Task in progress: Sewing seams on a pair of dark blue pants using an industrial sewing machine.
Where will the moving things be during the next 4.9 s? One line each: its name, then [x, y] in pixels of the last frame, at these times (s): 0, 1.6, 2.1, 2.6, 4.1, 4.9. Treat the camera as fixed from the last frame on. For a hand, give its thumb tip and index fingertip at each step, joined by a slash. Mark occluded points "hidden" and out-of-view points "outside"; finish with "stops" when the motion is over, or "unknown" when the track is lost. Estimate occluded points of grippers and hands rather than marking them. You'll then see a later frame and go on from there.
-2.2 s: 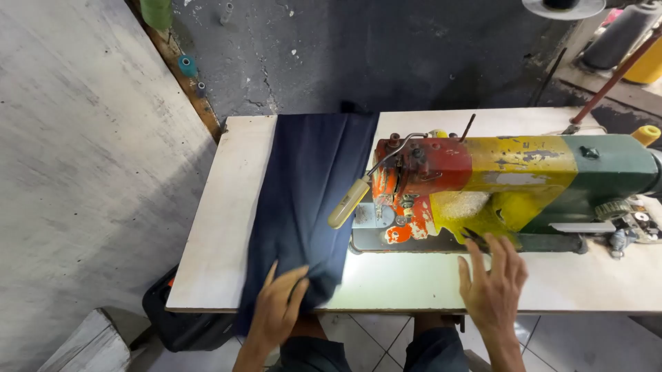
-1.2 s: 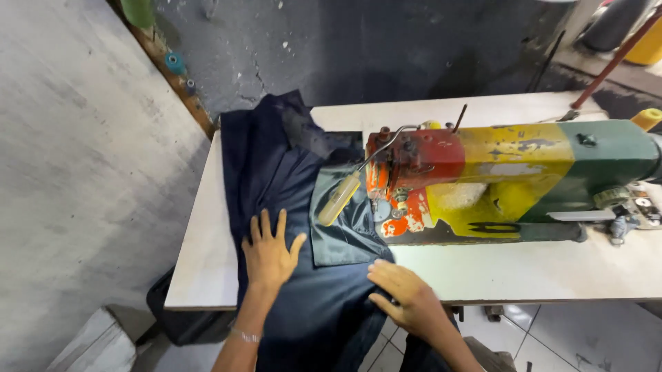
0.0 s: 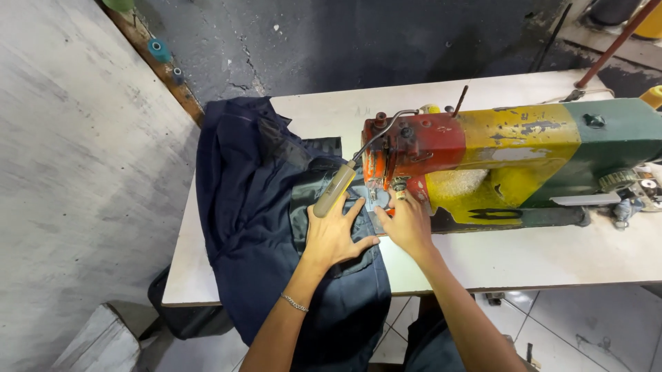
dark blue pants: [290, 232] [290, 228] [291, 230] [296, 229] [298, 216] [297, 220]
left hand: [376, 241]/[361, 201] [385, 232]/[371, 183] [386, 241]/[359, 197] [396, 263]/[375, 214] [376, 244]/[369, 210] [383, 265]/[380, 233]
right hand: [377, 208]/[389, 201] [393, 190]/[399, 191] [365, 322]/[391, 339] [406, 342]/[408, 335] [378, 232]/[375, 220] [381, 244]/[381, 240]

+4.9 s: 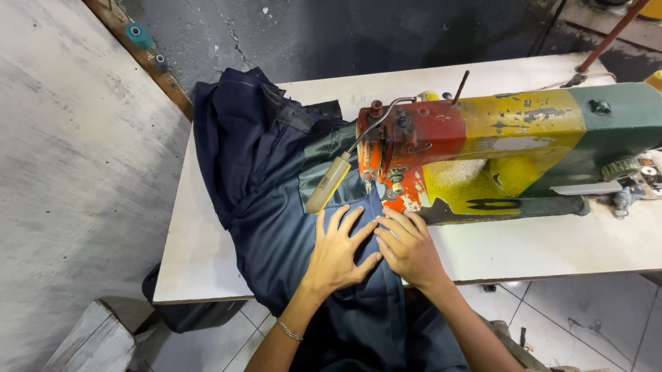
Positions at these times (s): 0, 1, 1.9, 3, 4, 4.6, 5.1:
dark blue pants: [290, 212] [293, 216] [292, 213] [289, 198] [289, 206] [290, 198] [288, 198]
left hand: [380, 257]/[376, 224] [379, 262]/[373, 226] [367, 251]/[366, 217] [368, 245]/[368, 212] [367, 239]/[366, 221] [366, 239]/[368, 218] [365, 238]/[365, 214]
right hand: [377, 236]/[377, 231] [375, 238]/[373, 233] [375, 260]/[369, 231] [364, 251]/[375, 238] [369, 246]/[368, 224] [370, 243]/[370, 222] [371, 242]/[369, 218]

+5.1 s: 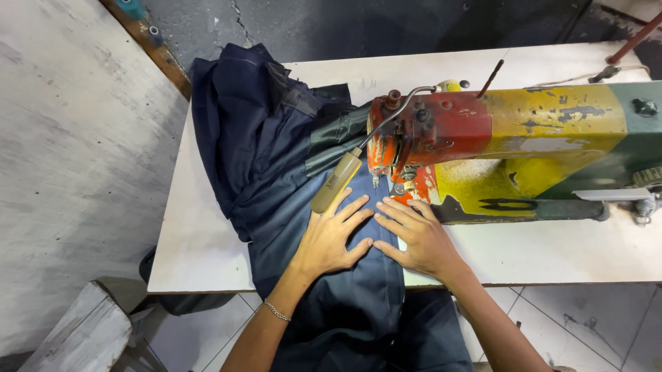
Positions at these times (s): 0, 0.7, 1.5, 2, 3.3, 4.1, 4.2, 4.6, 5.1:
left hand: [370, 239]/[372, 214] [371, 232]/[373, 208] [374, 229]/[372, 204] [372, 221]/[372, 196] [375, 197]/[373, 172] [344, 244]/[328, 210] [338, 243]/[324, 210] [375, 249]/[367, 218] [409, 296]/[397, 236]
right hand: [376, 243]/[375, 219] [380, 239]/[377, 219] [380, 236]/[380, 225] [381, 235]/[379, 225] [387, 232]/[381, 227] [389, 258]/[381, 230] [388, 273]/[380, 247] [391, 312]/[415, 324] [409, 291]/[411, 291]

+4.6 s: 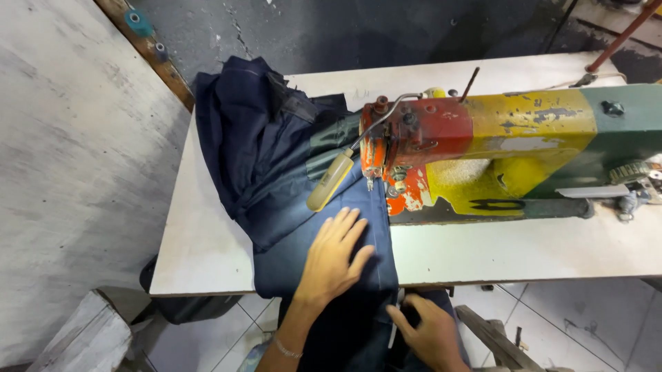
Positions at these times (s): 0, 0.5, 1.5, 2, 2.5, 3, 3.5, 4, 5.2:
left hand: [371, 248]/[363, 220] [404, 293]/[391, 237] [369, 241]/[374, 222] [370, 244]/[375, 219] [370, 248]/[374, 221] [373, 251]/[375, 224] [376, 254]/[375, 225] [375, 255]/[367, 223] [370, 246]/[372, 222]
right hand: [388, 312]/[412, 324] [404, 290]/[407, 291] [374, 251]/[373, 245] [373, 246]/[371, 239] [375, 245]/[372, 237] stops

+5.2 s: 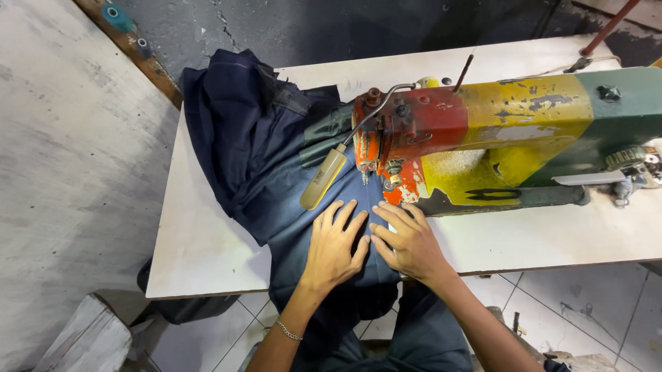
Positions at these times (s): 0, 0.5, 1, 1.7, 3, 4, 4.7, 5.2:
dark blue pants: [284, 181] [285, 181] [280, 182] [283, 182] [281, 174] [279, 170] [278, 162] [277, 157]
left hand: [366, 239]/[366, 214] [372, 247]/[372, 221] [382, 261]/[373, 220] [384, 263]/[372, 223] [380, 263]/[372, 218] [366, 235]/[365, 212] [363, 219]/[363, 198] [366, 222]/[360, 200]

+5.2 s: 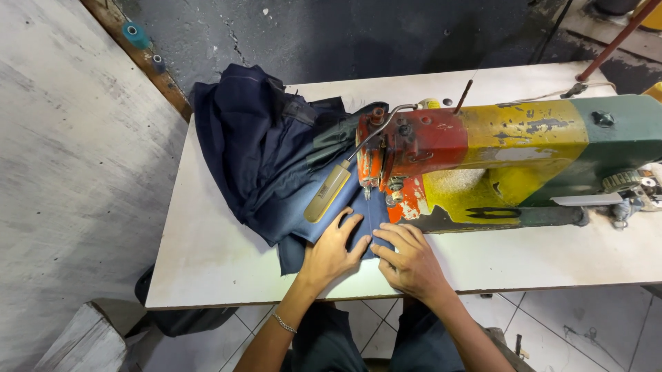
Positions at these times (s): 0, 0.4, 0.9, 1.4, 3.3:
dark blue pants: [283, 170] [285, 165] [285, 161] [285, 153] [309, 127]
left hand: [369, 237]/[363, 215] [363, 228]/[361, 208] [360, 221]/[359, 201] [360, 211]/[358, 191] [347, 167]/[328, 142]
right hand: [385, 252]/[372, 249] [386, 248]/[373, 244] [385, 241]/[373, 237] [382, 234]/[374, 232] unknown

